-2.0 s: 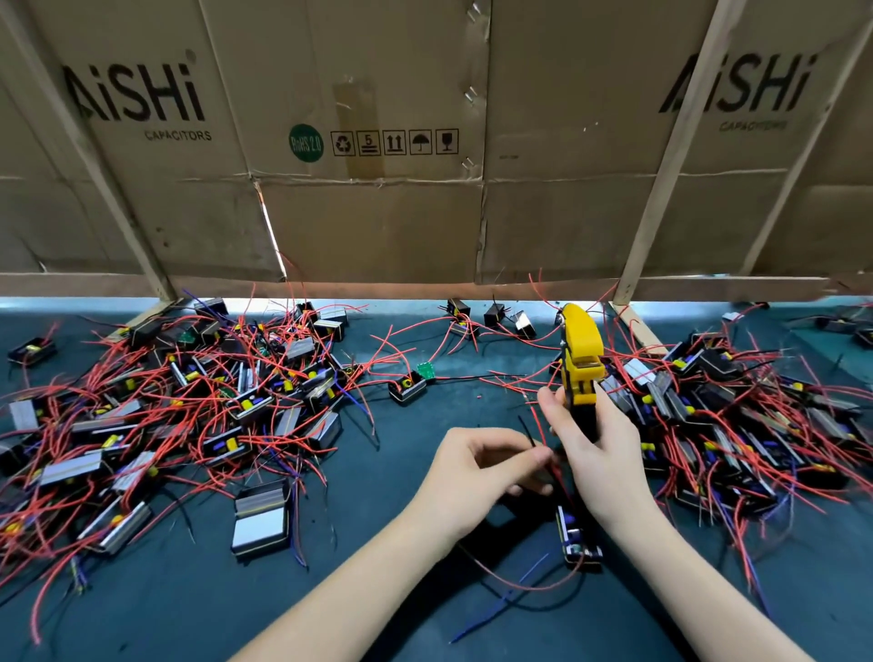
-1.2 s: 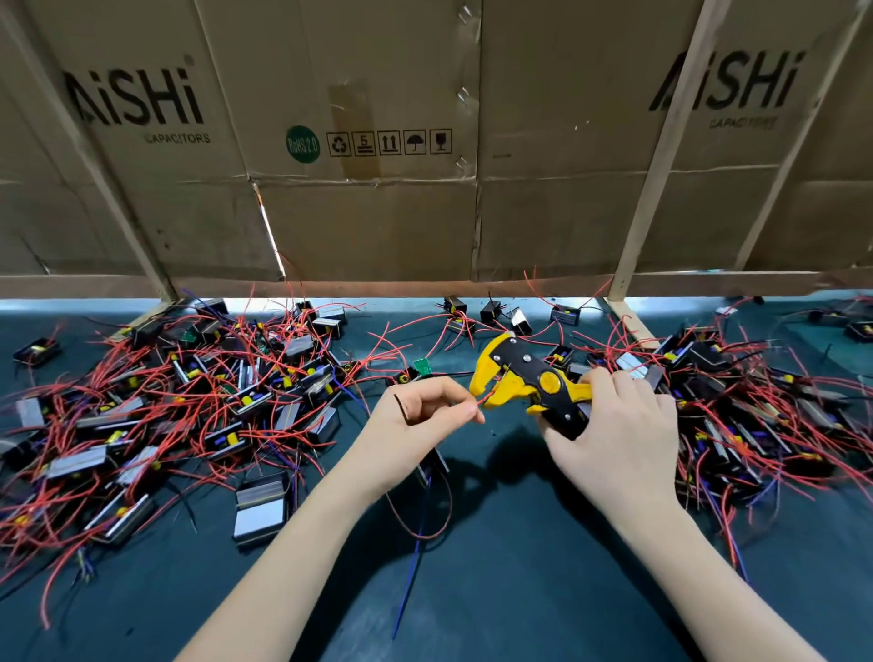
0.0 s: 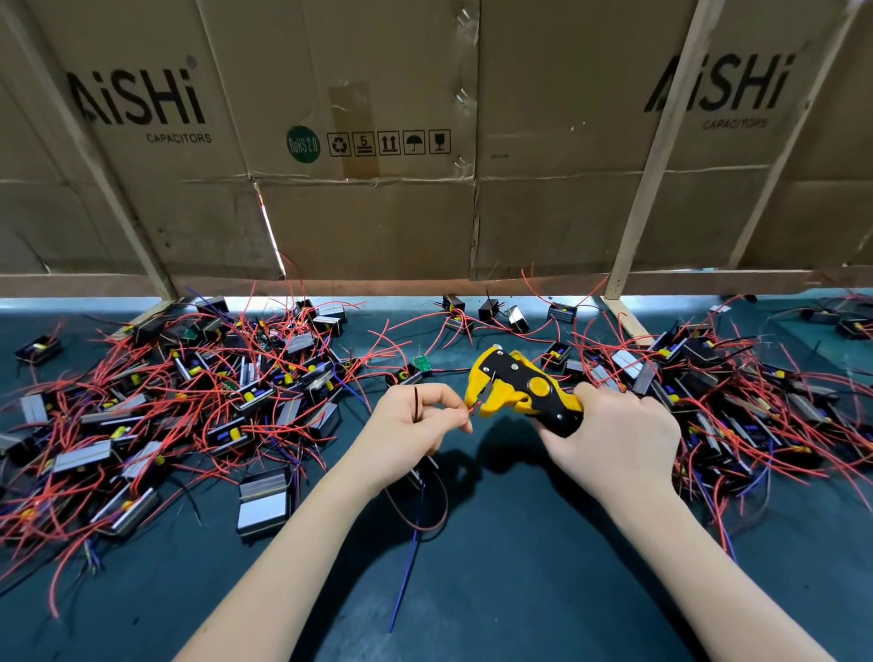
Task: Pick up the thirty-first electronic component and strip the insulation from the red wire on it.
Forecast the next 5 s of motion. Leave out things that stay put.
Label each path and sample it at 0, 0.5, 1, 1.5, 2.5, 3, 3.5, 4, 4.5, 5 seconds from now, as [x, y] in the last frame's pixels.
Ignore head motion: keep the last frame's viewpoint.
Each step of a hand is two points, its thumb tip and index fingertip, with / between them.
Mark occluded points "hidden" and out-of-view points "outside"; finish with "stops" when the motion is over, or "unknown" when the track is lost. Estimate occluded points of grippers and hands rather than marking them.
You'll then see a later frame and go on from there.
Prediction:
yellow and black wire stripper: [521, 384] [539, 368] [538, 368] [519, 374] [516, 379] [520, 388] [510, 396] [544, 359] [541, 363] [548, 361]
black component with red, black and blue wires: [423, 472] [406, 489] [408, 489] [412, 496] [412, 498] [435, 465] hidden hidden hidden hidden
black and silver component with red wires: hidden hidden hidden hidden hidden hidden hidden [161, 350] [190, 355] [168, 292]
left hand: [465, 415]/[469, 428] [469, 428]/[461, 431] [406, 401]/[410, 406] [465, 415]/[461, 435] [460, 411]/[461, 437] [471, 391]/[459, 423] [492, 318]/[514, 305] [169, 359]/[157, 348] [196, 363]/[178, 375] [168, 294]/[161, 261]
right hand: [530, 419]/[587, 419] [544, 398]/[595, 396] [545, 397]/[599, 402] [528, 407]/[582, 387] [532, 407]/[579, 392] [531, 420]/[579, 403] [520, 430]/[563, 412] [523, 391]/[538, 403] [525, 392]/[540, 407] [530, 389]/[543, 404]

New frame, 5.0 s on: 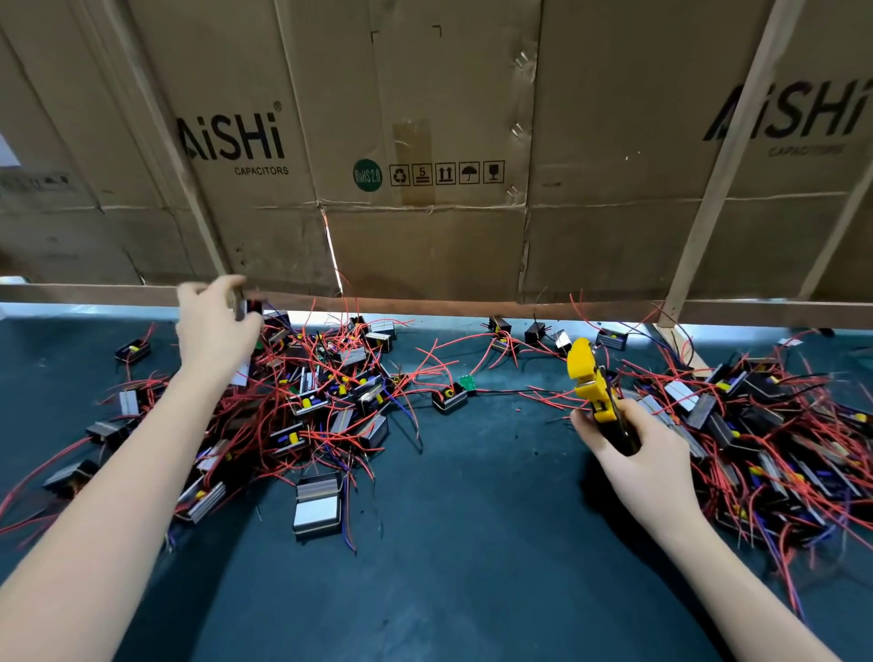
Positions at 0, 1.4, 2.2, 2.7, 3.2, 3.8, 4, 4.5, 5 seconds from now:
yellow and black wire stripper: [596, 388] [560, 425] [555, 433] [566, 417] [548, 429] [546, 433] [545, 432] [554, 435] [528, 430]
black and silver component with red wires: [245, 306] [487, 480] [491, 485] [493, 489] [494, 487] [495, 488] [496, 488] [503, 485] [719, 360]
left hand: [246, 308]/[242, 279] [489, 454]/[495, 457] [499, 468]/[492, 467] [503, 473]/[495, 472] [504, 466]/[493, 469] [503, 468]/[490, 472] [504, 470]/[490, 473] [512, 464]/[500, 458] [711, 384]/[700, 358]
right hand: [578, 415]/[590, 432] [581, 456]/[625, 442] [577, 473]/[617, 464] [588, 452]/[630, 430] [574, 457]/[610, 437] [571, 469]/[602, 462] [572, 477]/[605, 469] [585, 469]/[616, 446] [588, 467]/[612, 452]

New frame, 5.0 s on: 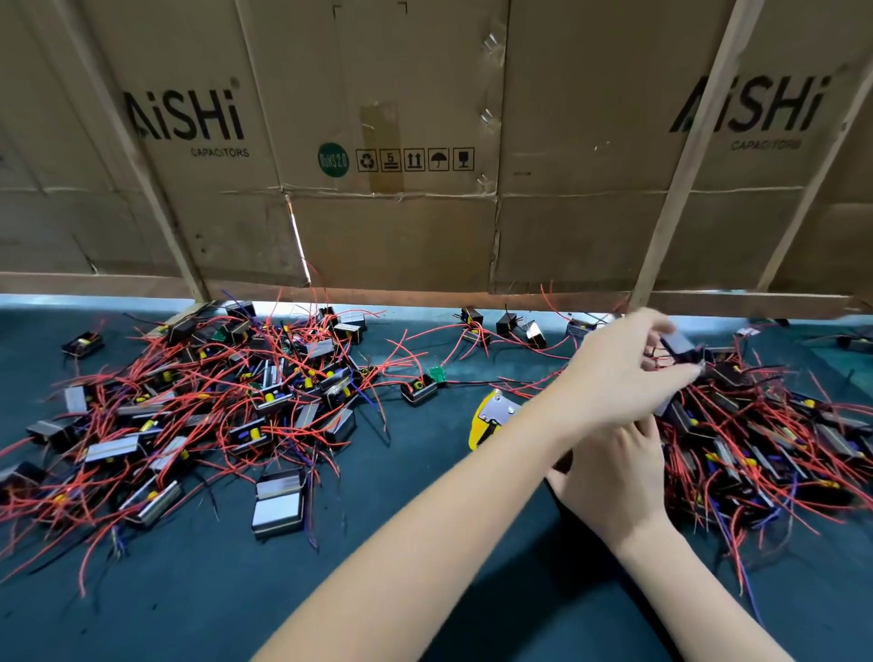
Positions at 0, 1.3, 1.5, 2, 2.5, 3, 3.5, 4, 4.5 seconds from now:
yellow and black wire stripper: [496, 420] [628, 378] [626, 373] [626, 374] [617, 369] [614, 368] [616, 368] [611, 368] [606, 374]
black and silver component with red and black wires: [346, 332] [346, 332] [346, 332] [346, 332] [346, 332] [346, 332] [353, 334] [347, 201] [461, 443]
left hand: [670, 372]/[660, 348] [273, 379]/[281, 374] [305, 379]/[308, 362] [318, 388]/[309, 386] [339, 308]/[352, 296] [338, 339]/[339, 314] [340, 336]/[343, 321] [354, 224]/[358, 219] [461, 431]/[414, 459]
right hand: [554, 455]/[577, 440] [583, 382]/[563, 411] [579, 382]/[563, 409] [577, 385]/[563, 407] [567, 389]/[560, 405] [565, 389]/[559, 406] [562, 389]/[558, 405] [557, 391]/[558, 406] [549, 404]/[557, 418]

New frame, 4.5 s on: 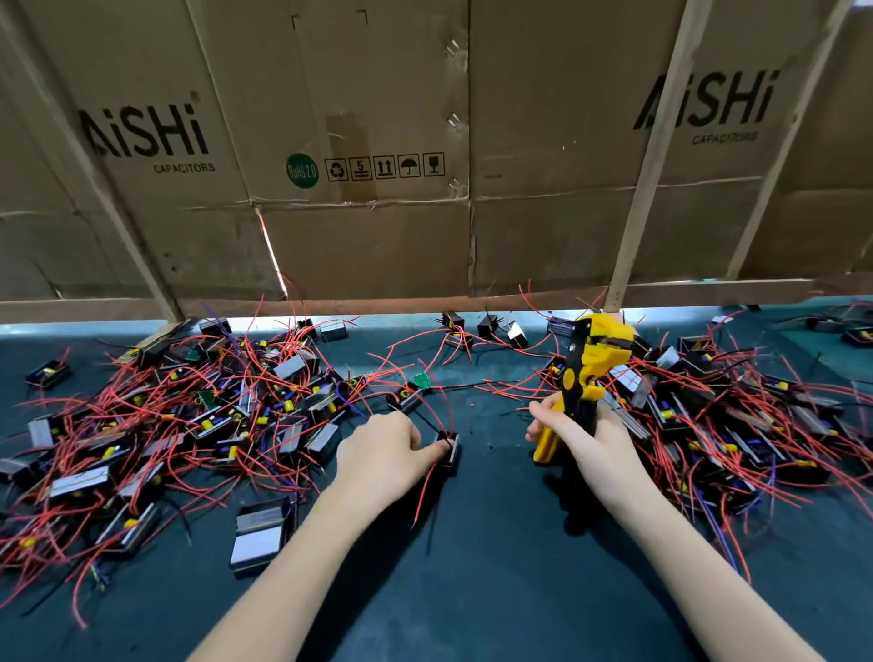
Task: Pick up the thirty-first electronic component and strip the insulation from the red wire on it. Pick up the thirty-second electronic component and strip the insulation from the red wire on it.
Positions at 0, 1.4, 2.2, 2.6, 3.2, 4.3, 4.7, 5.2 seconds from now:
yellow and black wire stripper: [587, 371] [538, 392] [530, 402] [524, 404] [530, 404] [534, 401] stops
black and silver component with red and black wires: [446, 452] [425, 452] [430, 456] [427, 455] [418, 471] stops
left hand: [447, 439]/[400, 470] [461, 435]/[479, 435] [469, 440]/[481, 442] [465, 444]/[473, 464] [432, 458]/[448, 443] [442, 442]/[437, 462] stops
right hand: [532, 405]/[541, 418] [563, 429]/[603, 407] [541, 435]/[590, 437] [541, 443]/[585, 435] [540, 442]/[585, 444] [546, 434]/[597, 414] [543, 432]/[590, 420] [547, 433]/[592, 426]

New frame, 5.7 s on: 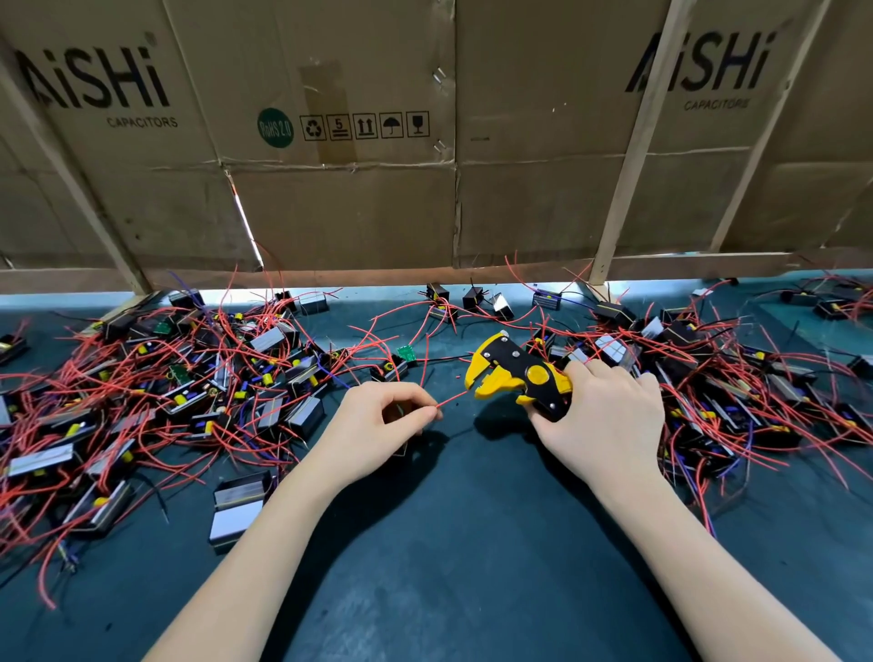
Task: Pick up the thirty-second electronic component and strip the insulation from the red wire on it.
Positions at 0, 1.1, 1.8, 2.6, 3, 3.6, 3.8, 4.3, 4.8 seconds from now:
yellow and black wire stripper: [518, 374] [508, 380] [507, 375] [514, 380] [535, 344] [508, 371] [493, 383] [531, 347] [570, 338]
black and silver component with red and black wires: [402, 442] [404, 457] [393, 433] [553, 371] [657, 331] stops
black and silver component with red and purple wires: hidden hidden hidden hidden hidden hidden hidden [312, 303] [390, 420]
left hand: [432, 411]/[441, 422] [440, 412]/[442, 434] [412, 383]/[413, 405] [505, 301]/[520, 267] [206, 304]/[220, 304] [187, 369]/[176, 374] [184, 360]/[190, 359] [308, 285]/[307, 280] [376, 360]/[400, 368]
right hand: [532, 405]/[576, 397] [519, 418]/[561, 418] [514, 412]/[555, 395] [504, 409]/[536, 406] [501, 395]/[488, 375] [481, 417]/[471, 404] [474, 422]/[473, 415] [504, 386]/[487, 389] [529, 363]/[507, 385]

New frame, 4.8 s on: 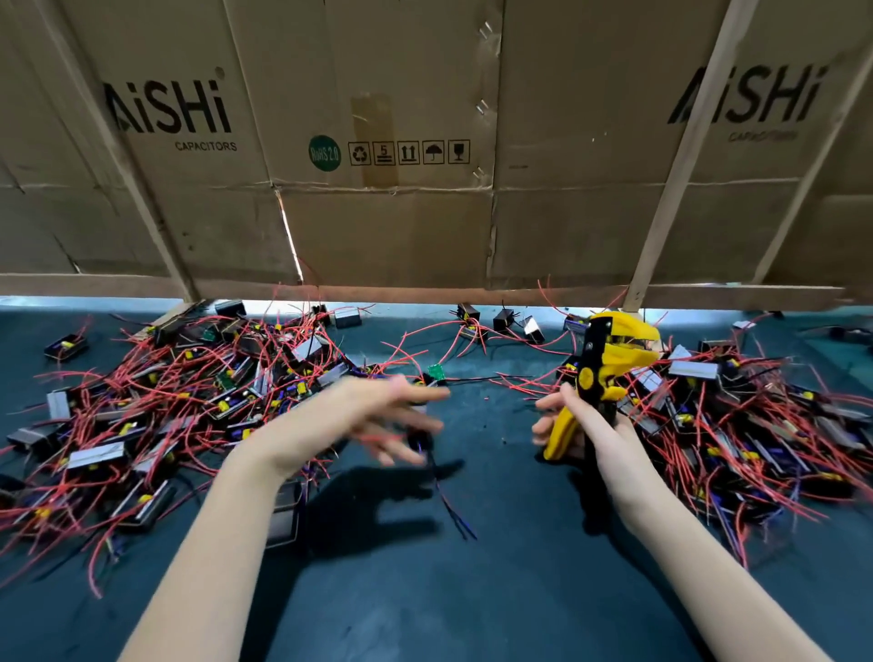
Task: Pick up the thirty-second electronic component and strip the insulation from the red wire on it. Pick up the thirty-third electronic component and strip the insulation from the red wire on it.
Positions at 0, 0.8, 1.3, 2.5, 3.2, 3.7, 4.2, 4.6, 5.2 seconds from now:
yellow and black wire stripper: [604, 369] [576, 373] [581, 373] [541, 390] [534, 393] [535, 397] [546, 391] [530, 393] [528, 401]
black and silver component with red and purple wires: [420, 440] [419, 433] [454, 527] [420, 506] [422, 511] [423, 512] [423, 517] [418, 521] [408, 518]
left hand: [410, 380]/[432, 389] [449, 423]/[459, 411] [487, 434]/[491, 431] [468, 418]/[475, 434] [464, 415]/[466, 430] [469, 416]/[472, 435] [473, 412]/[485, 451] [478, 424]/[462, 465] [473, 432]/[447, 459]
right hand: [562, 392]/[537, 411] [532, 410]/[527, 420] [556, 404]/[570, 425] [557, 426]/[604, 401] [550, 437]/[601, 418] [547, 441]/[593, 452] [548, 419]/[600, 406] [538, 423]/[587, 408] [531, 430]/[578, 421]

